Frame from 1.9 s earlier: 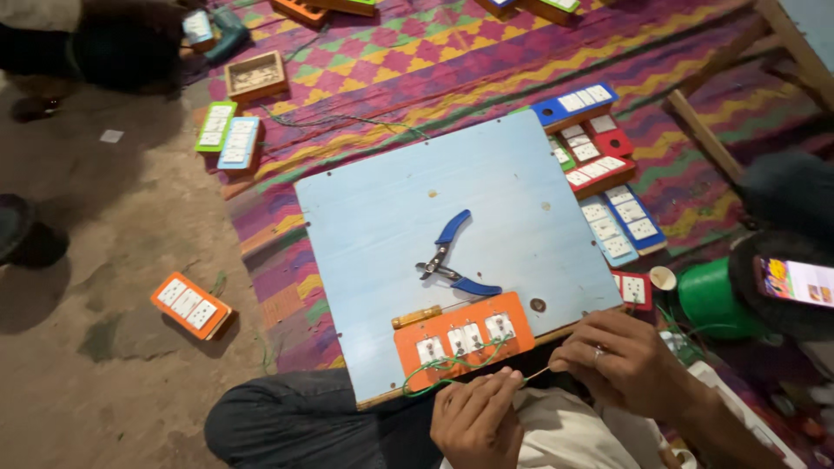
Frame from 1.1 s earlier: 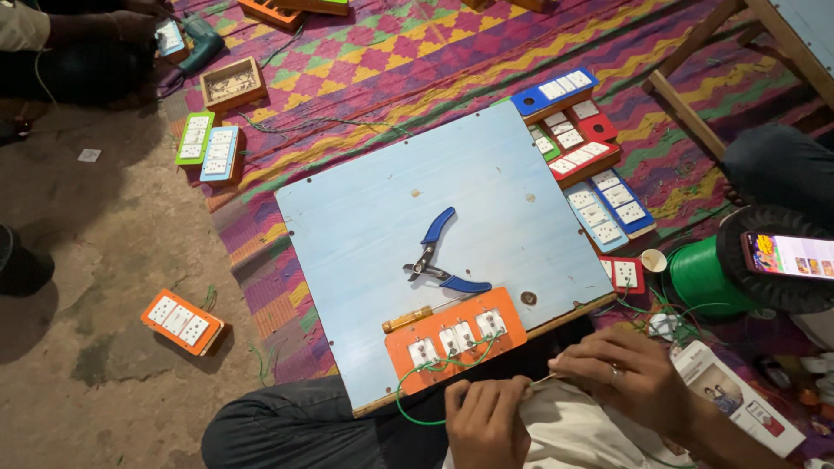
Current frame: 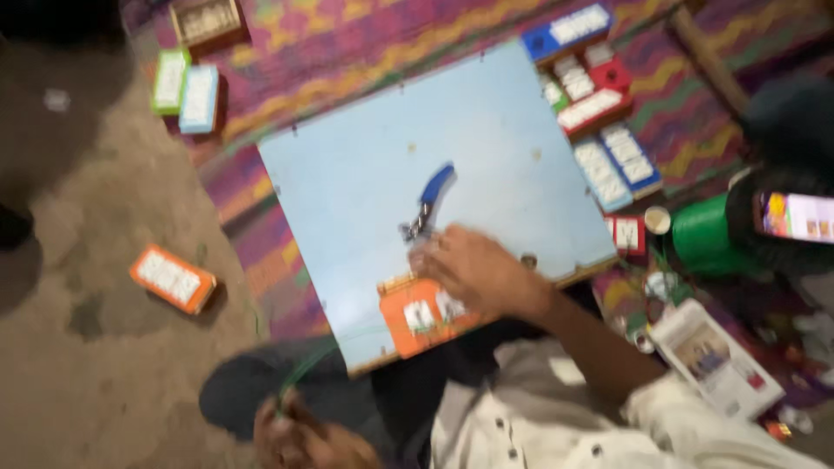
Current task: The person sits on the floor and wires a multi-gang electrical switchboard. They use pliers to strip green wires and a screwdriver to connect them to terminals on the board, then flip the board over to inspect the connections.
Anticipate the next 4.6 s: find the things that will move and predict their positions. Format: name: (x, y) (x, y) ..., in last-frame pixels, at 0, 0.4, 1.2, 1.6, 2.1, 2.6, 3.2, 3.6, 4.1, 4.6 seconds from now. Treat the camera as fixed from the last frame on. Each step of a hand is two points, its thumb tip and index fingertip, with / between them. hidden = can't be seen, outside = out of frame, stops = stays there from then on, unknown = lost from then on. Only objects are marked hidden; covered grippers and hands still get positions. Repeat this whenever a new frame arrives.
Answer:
amber-handled screwdriver: (401, 280) (408, 278) (464, 303) (470, 318) (486, 282) (477, 301) (482, 295) (488, 305) (492, 308) (536, 272)
green wire: (306, 365) (428, 376) (457, 312) (445, 314) (435, 321) (439, 320) (442, 321) (443, 321) (438, 335) (433, 350)
left hand: (296, 459)/(286, 425) (376, 314)/(388, 320) (479, 304)/(457, 302) (473, 303)/(447, 315) (456, 306)/(438, 323) (458, 298)/(430, 321) (458, 300)/(437, 309) (460, 296)/(437, 315) (456, 323)/(445, 317) (417, 326)/(404, 316)
right hand: (428, 297)/(411, 259) (431, 273)/(423, 261) (480, 307)/(494, 289) (483, 347)/(475, 335) (505, 278)/(495, 259) (477, 302)/(476, 291) (488, 305)/(476, 283) (485, 306)/(480, 290) (467, 315)/(472, 300) (512, 266)/(524, 263)

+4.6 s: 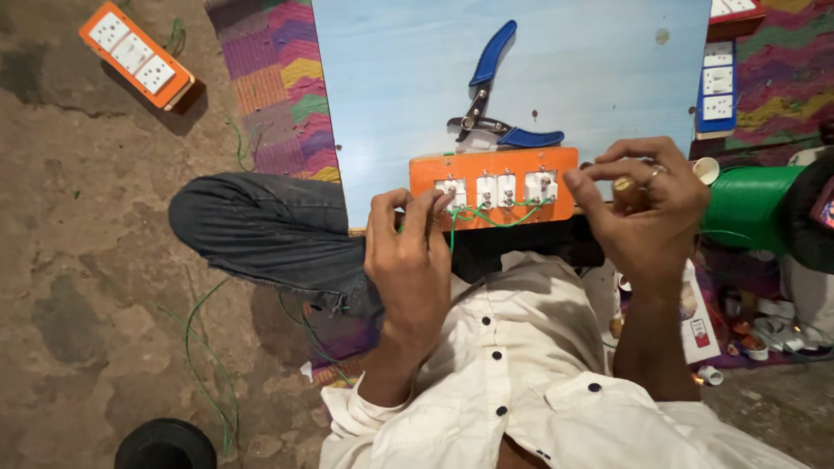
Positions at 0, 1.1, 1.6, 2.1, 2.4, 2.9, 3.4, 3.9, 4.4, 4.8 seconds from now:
amber-handled screwdriver: (623, 189) (533, 201) (581, 197) (557, 200) (556, 204) (566, 215) (544, 218) (552, 203) (542, 233) (620, 180)
green wire: (453, 237) (479, 214) hidden hidden hidden (460, 210) hidden hidden hidden (413, 254)
left hand: (442, 205)/(433, 191) (472, 206)/(461, 194) (490, 214)/(481, 201) (516, 200)/(507, 181) (513, 205)/(510, 195) (509, 204)/(509, 189) (512, 212)/(514, 184) (513, 204)/(515, 181) (514, 221)/(511, 182) (521, 186)/(500, 188)
right hand: (573, 171)/(590, 172) (505, 208)/(506, 178) (603, 202)/(664, 188) (592, 203)/(603, 194) (594, 202)/(581, 202) (545, 229)/(560, 214) (547, 233)/(541, 213) (550, 227)/(557, 202) (550, 216)/(539, 205) (614, 196)/(660, 170)

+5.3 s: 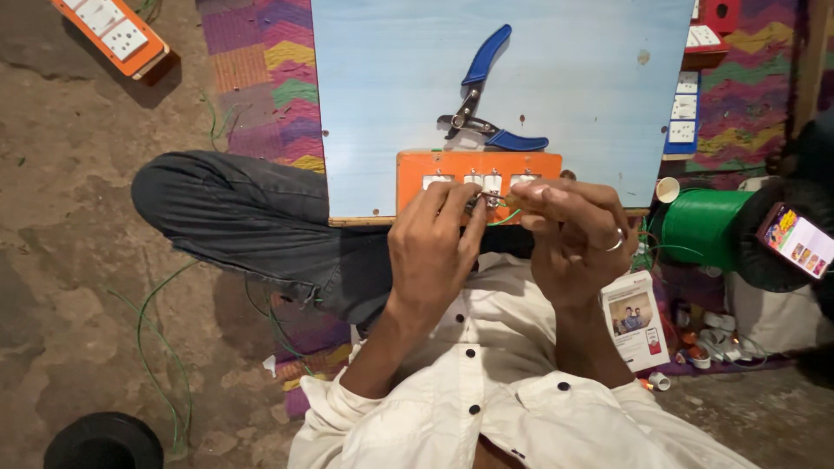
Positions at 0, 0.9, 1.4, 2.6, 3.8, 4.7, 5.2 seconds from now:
orange switchboard faceplate: (478, 188) (477, 187) (475, 187) (478, 229) (544, 316) (529, 112) (541, 146)
wooden switchboard box: hidden hidden hidden (481, 180) (481, 180) (470, 187) (459, 188)
amber-handled screwdriver: (520, 199) (514, 213) hidden (497, 136) stops
green wire: hidden hidden hidden (448, 285) (515, 345) (475, 153) (484, 168)
left hand: (483, 203)/(475, 186) (476, 209)/(475, 188) (469, 222)/(474, 189) (461, 311)/(437, 244) (568, 381)/(663, 291) (478, 179)/(491, 160) (486, 188)/(487, 180)
right hand: (531, 204)/(550, 194) (500, 238)/(509, 213) (490, 242)/(490, 217) (429, 315)/(477, 296) (669, 433)/(601, 346) (525, 189)/(558, 116) (517, 190)/(567, 146)

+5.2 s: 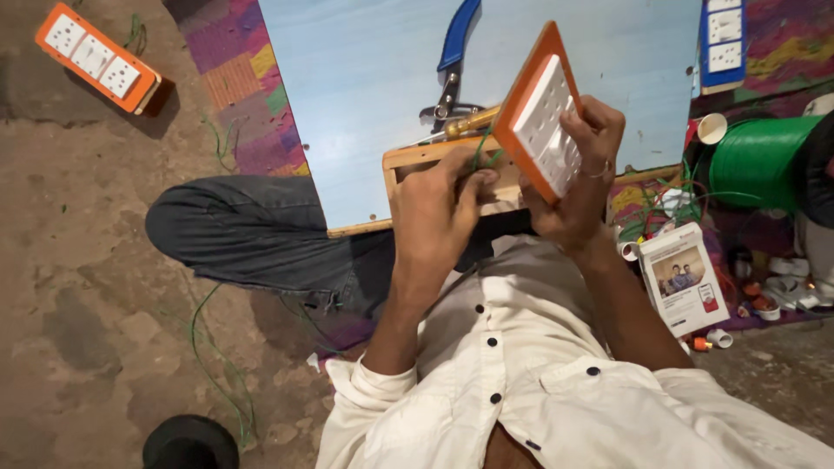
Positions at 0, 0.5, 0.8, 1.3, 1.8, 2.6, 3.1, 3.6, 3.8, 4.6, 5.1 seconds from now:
orange switchboard faceplate: (541, 115) (519, 148) (509, 151) (484, 155) (484, 156) (469, 173) (471, 176) (472, 175) (470, 175) (474, 176) (240, 142)
wooden switchboard box: (456, 176) (448, 175) (436, 175) (445, 182) (454, 199) (467, 189) (471, 192) (473, 189) (471, 188) (476, 189) (302, 162)
green wire: (481, 149) hidden hidden hidden (473, 224) (470, 248) (470, 248) (470, 248) (470, 248) (470, 248) (287, 284)
left hand: (486, 170)/(486, 161) (477, 196)/(482, 173) (461, 180)/(457, 170) (455, 202)/(451, 186) (402, 193)/(392, 188) (493, 208)/(451, 127) (489, 215)/(451, 135) (489, 212)/(451, 136) (488, 210)/(449, 136) (485, 218)/(450, 134) (282, 201)/(294, 140)
right hand: (521, 166)/(568, 112) (501, 191)/(543, 142) (494, 184)/(528, 141) (485, 191)/(503, 138) (480, 225)/(501, 121) (479, 235)/(478, 141) outside unknown

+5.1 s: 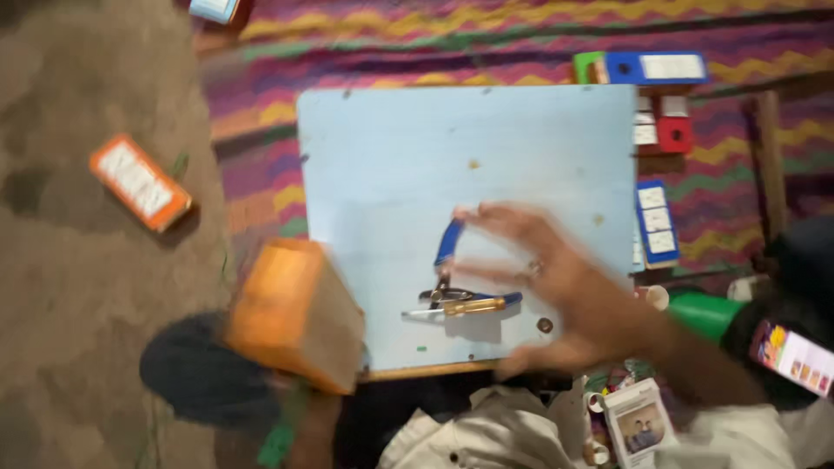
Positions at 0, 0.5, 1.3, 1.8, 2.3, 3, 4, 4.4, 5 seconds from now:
orange switchboard faceplate: (261, 297) (55, 252) (92, 223) stops
wooden switchboard box: (310, 317) (68, 240) (106, 233) stops
amber-handled screwdriver: (463, 307) (519, 282) (506, 292) (467, 174) (420, 33) outside outside outside (397, 99)
blue-handled pliers: (448, 276) (513, 240) (496, 251) (447, 255) (401, 47) outside hidden hidden (443, 72)
small table with light blue top: (472, 228) (477, 212) (448, 224) (458, 197) (464, 42) outside outside outside (501, 86)
left hand: (290, 361)/(306, 294) (24, 230)/(57, 216) (299, 162)/(364, 151) outside/(280, 133) (130, 449)/(160, 422) (313, 342)/(310, 343) outside/(205, 334) unknown
right hand: (522, 365)/(477, 263) (501, 298)/(491, 276) (470, 361)/(468, 294) (465, 296)/(420, 272) (447, 100)/(394, 39) (443, 48)/outside (427, 6)/outside (415, 37)/outside (412, 147)/(374, 111)

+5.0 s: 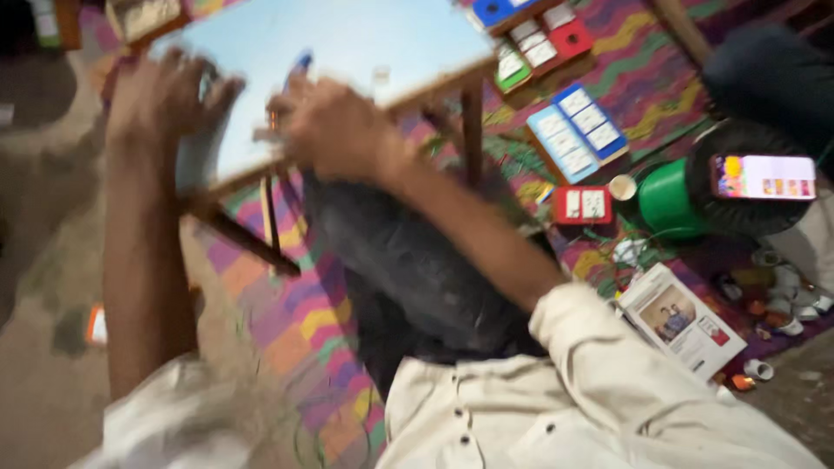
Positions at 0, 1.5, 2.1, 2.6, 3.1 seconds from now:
amber-handled screwdriver: (275, 121) (407, 269) (375, 191) (386, 247) hidden
blue-handled pliers: (294, 85) (387, 257) (345, 184) (367, 222) (367, 222)
small table with light blue top: (319, 72) (367, 191) (395, 196) stops
light blue switchboard faceplate: (563, 143) (556, 142) (525, 185) (405, 284) (400, 277)
wooden switchboard box: hidden (538, 154) (497, 195) (395, 258) (410, 309)
left hand: (271, 60)/(224, 39) (440, 283)/(404, 229) (390, 177)/(333, 148) (357, 285)/(342, 260) (391, 305)/(324, 275)
right hand: (304, 151)/(257, 137) (524, 159)/(583, 122) (506, 220)/(546, 179) (446, 324)/(424, 265) (437, 236)/(445, 215)

